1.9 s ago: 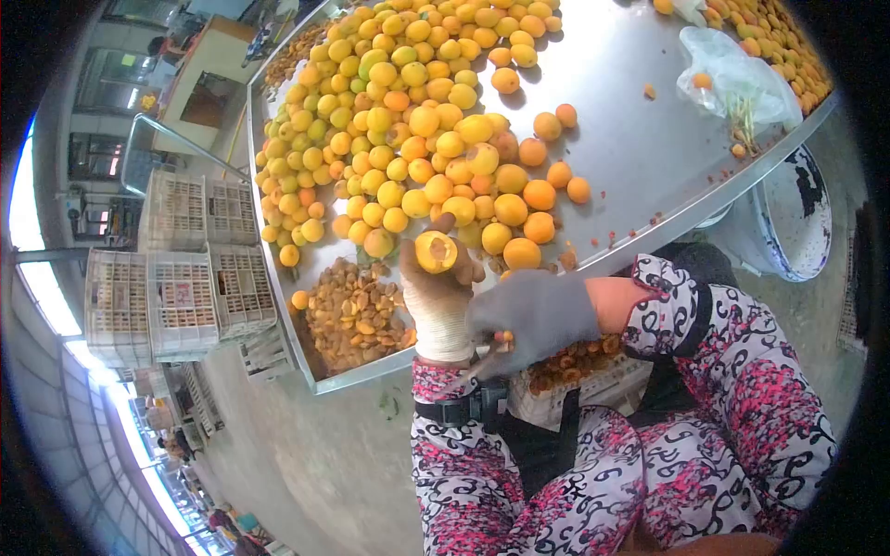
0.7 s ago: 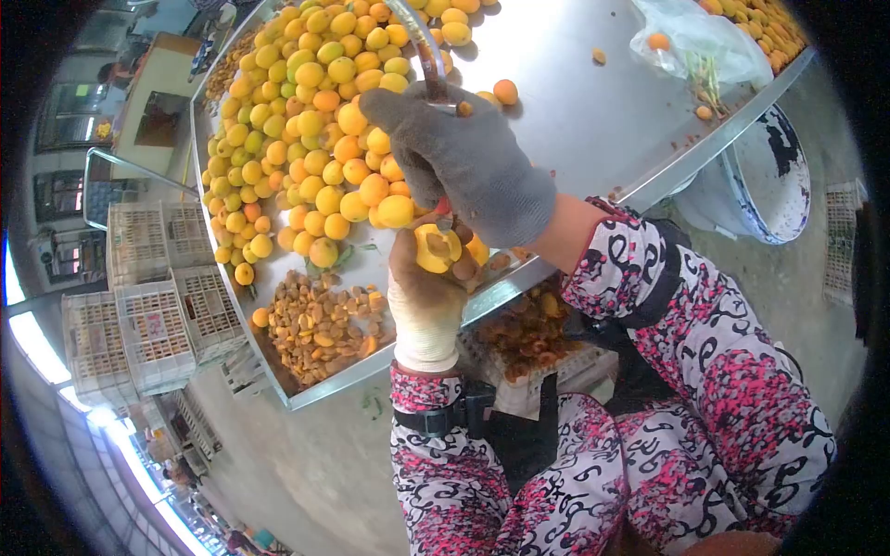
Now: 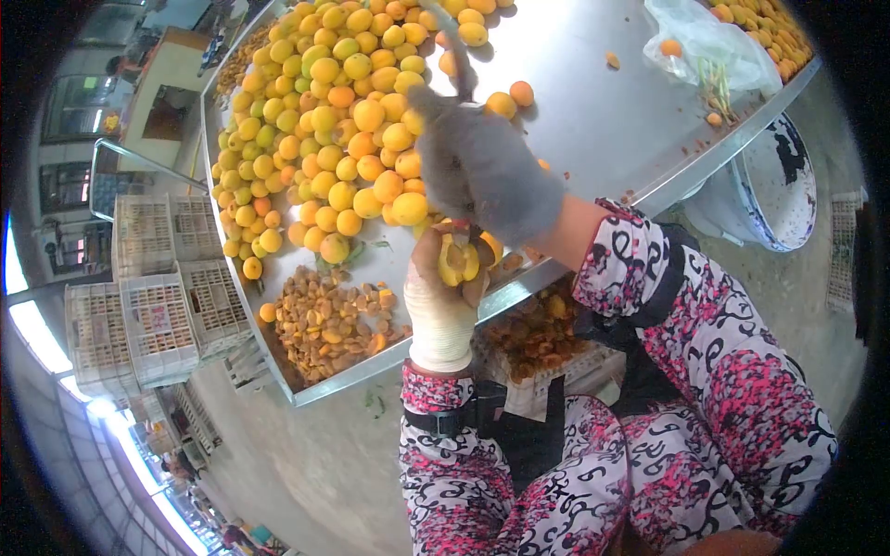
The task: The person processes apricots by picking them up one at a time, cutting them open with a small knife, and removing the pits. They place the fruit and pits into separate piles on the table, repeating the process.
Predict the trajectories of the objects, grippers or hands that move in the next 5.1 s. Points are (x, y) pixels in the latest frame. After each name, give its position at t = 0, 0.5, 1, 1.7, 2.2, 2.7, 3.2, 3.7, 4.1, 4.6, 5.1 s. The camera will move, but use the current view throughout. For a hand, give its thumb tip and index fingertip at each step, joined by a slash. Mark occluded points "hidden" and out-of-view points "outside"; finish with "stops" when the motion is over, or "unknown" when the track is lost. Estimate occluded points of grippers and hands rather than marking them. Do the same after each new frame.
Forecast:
small curved knife with red handle: (464, 95) (464, 120) (479, 83) (480, 93) (472, 91) (462, 102) (401, 201) (444, 197) (452, 164) (451, 158) (432, 185)
yellow apricot half: (458, 260) (464, 258) (466, 260) (455, 258) (456, 267) (466, 273) (441, 260) (429, 249) hidden hidden hidden
yellow-orange apricot: (491, 249) (491, 249) (491, 249) (491, 249) (491, 249) (491, 249) (491, 249) (491, 249) (491, 249) (483, 247) (416, 242)
left hand: (467, 260)/(432, 230) (476, 263)/(454, 220) (482, 266)/(459, 227) (417, 225)/(463, 224) (425, 240)/(465, 234) (494, 273)/(461, 228) (406, 235)/(429, 219) (428, 235)/(418, 213) (517, 308)/(512, 266) (499, 258)/(463, 233) (398, 245)/(427, 220)
right hand: (420, 101)/(456, 170) (401, 129)/(430, 180) (447, 76)/(481, 144) (452, 83)/(477, 137) (443, 85)/(485, 156) (445, 103)/(454, 168) (352, 240)/(388, 221) (441, 225)/(451, 199) (435, 201)/(467, 178) (437, 186)/(466, 170) (415, 221)/(426, 221)

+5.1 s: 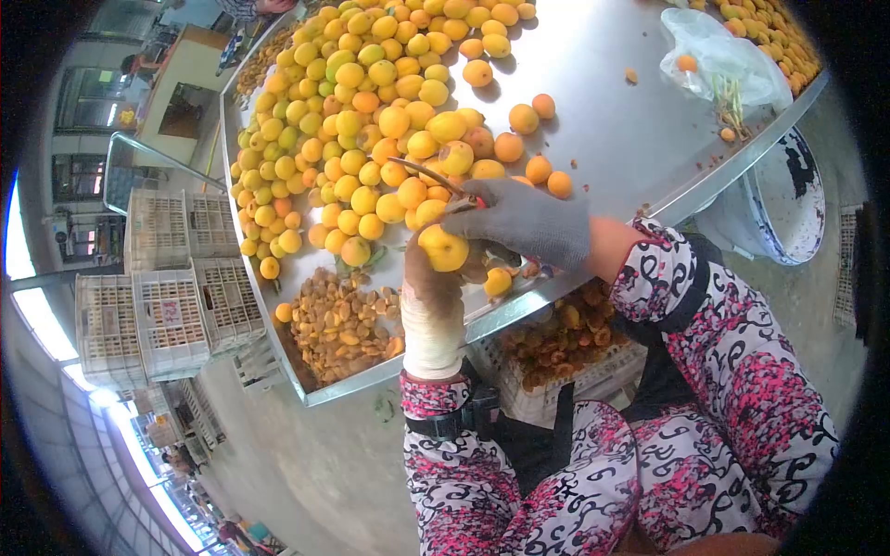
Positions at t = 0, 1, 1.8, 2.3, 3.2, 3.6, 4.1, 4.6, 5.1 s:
small curved knife with red handle: (460, 193) (442, 225) (441, 231) (437, 234) (462, 172) (458, 174) (463, 256) (453, 256) (447, 243)
yellow-orange apricot: (442, 247) (431, 265) (439, 268) (435, 268) (465, 240) (439, 252) (399, 271) (406, 237) (404, 234)
left hand: (425, 250)/(452, 227) (387, 251)/(433, 237) (399, 248)/(422, 232) (405, 254)/(419, 246) (464, 261)/(429, 210) (450, 273)/(425, 222) (407, 299)/(382, 238) (376, 252)/(394, 214) (402, 245)/(425, 210)
right hand: (443, 227)/(452, 227) (439, 249)/(440, 236) (440, 258)/(459, 244) (436, 252)/(458, 238) (442, 201)/(461, 218) (445, 198)/(458, 207) (464, 282)/(484, 266) (438, 284)/(440, 261) (437, 263)/(451, 250)

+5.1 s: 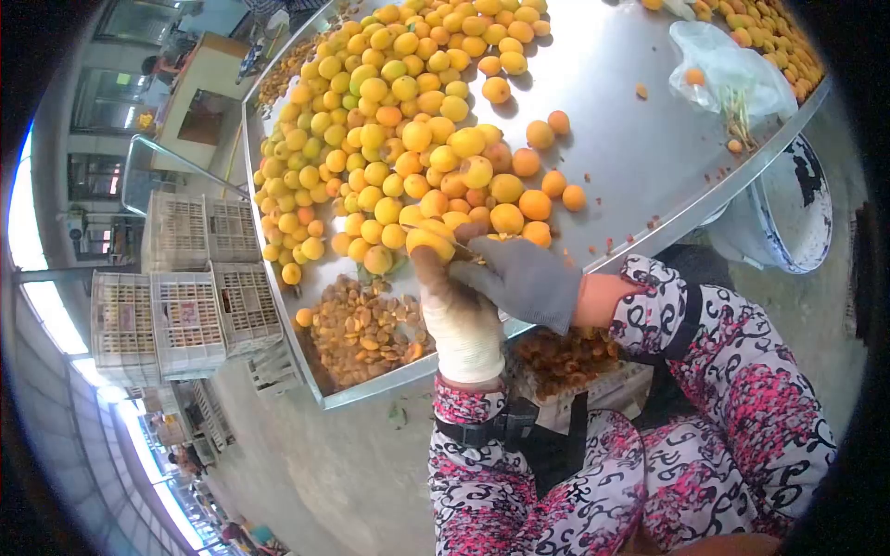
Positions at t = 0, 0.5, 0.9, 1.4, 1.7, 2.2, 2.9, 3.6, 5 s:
small curved knife with red handle: (469, 252) (465, 258) (468, 264) (483, 220) (481, 196) (475, 197) (473, 195) (491, 282) (530, 122)
yellow-orange apricot: (430, 242) (424, 248) (432, 252) (394, 265) (482, 253) (482, 254) (482, 255) (431, 265) (508, 262)
left hand: (428, 252)/(449, 220) (417, 255)/(439, 228) (402, 253)/(423, 226) (414, 263)/(380, 245) (495, 254)/(451, 226) (470, 241)/(464, 215) (463, 262)/(437, 228) (385, 262)/(427, 236) (468, 244)/(501, 228)
right hand: (459, 270)/(472, 259) (458, 281)/(472, 266) (457, 282)/(464, 262) (462, 243)/(480, 248) (481, 253)/(455, 219) (453, 208)/(471, 209) (456, 246)/(449, 234) (478, 314)/(478, 300) (483, 136)/(496, 176)

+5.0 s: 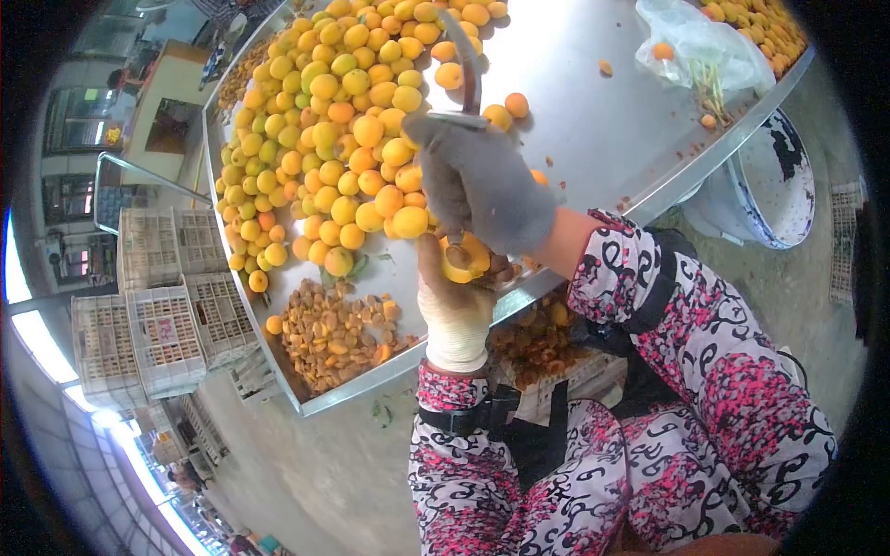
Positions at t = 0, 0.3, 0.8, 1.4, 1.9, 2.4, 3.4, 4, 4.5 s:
small curved knife with red handle: (470, 108) (473, 107) (449, 132) (403, 184) (439, 205) (447, 154) (434, 176) (424, 210) (425, 221)
yellow-orange apricot: (463, 259) (467, 269) (463, 282) (440, 258) (404, 264) hidden hidden hidden hidden
yellow-orange apricot: (464, 213) (464, 213) (464, 213) (464, 213) (464, 213) (464, 213) (412, 237) (399, 266) (414, 265)
left hand: (419, 244)/(455, 223) (481, 269)/(469, 243) (491, 274)/(459, 227) (408, 233)/(435, 221) (365, 248)/(401, 231) (473, 249)/(453, 210) (436, 251)/(390, 202) (388, 294)/(403, 232) (391, 272)/(417, 234)
right hand: (419, 128)/(435, 171) (432, 119)/(459, 158) (412, 155)/(441, 196) (359, 211)/(390, 210) (432, 228)/(430, 212) (430, 181)/(446, 172) (420, 209)/(423, 225) (419, 233)/(426, 231) (424, 245)/(434, 241)

